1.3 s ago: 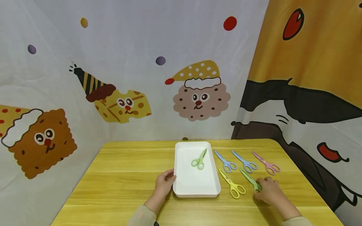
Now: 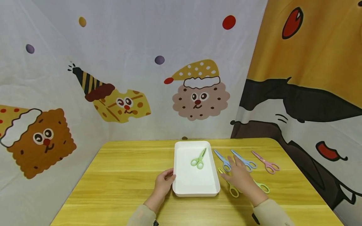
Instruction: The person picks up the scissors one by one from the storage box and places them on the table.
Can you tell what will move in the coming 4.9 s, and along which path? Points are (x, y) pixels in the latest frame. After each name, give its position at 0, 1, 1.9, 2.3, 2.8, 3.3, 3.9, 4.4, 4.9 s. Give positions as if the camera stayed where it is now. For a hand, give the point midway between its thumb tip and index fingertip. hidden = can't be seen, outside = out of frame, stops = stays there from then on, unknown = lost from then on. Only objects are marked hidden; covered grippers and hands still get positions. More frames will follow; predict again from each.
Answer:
right hand: (226, 166) (201, 160) (199, 160) (198, 162) (197, 162) (196, 163) (197, 164) stops

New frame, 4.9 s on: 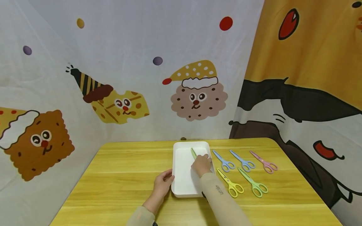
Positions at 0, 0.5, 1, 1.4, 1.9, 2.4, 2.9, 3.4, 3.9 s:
light green scissors: (196, 158) (195, 159) (193, 161) (194, 160) (200, 158) (211, 158) (217, 160) (223, 161) (231, 163)
right hand: (197, 165) (197, 167) (196, 168) (197, 166) (204, 164) (214, 164) (221, 165) (228, 167) (236, 169)

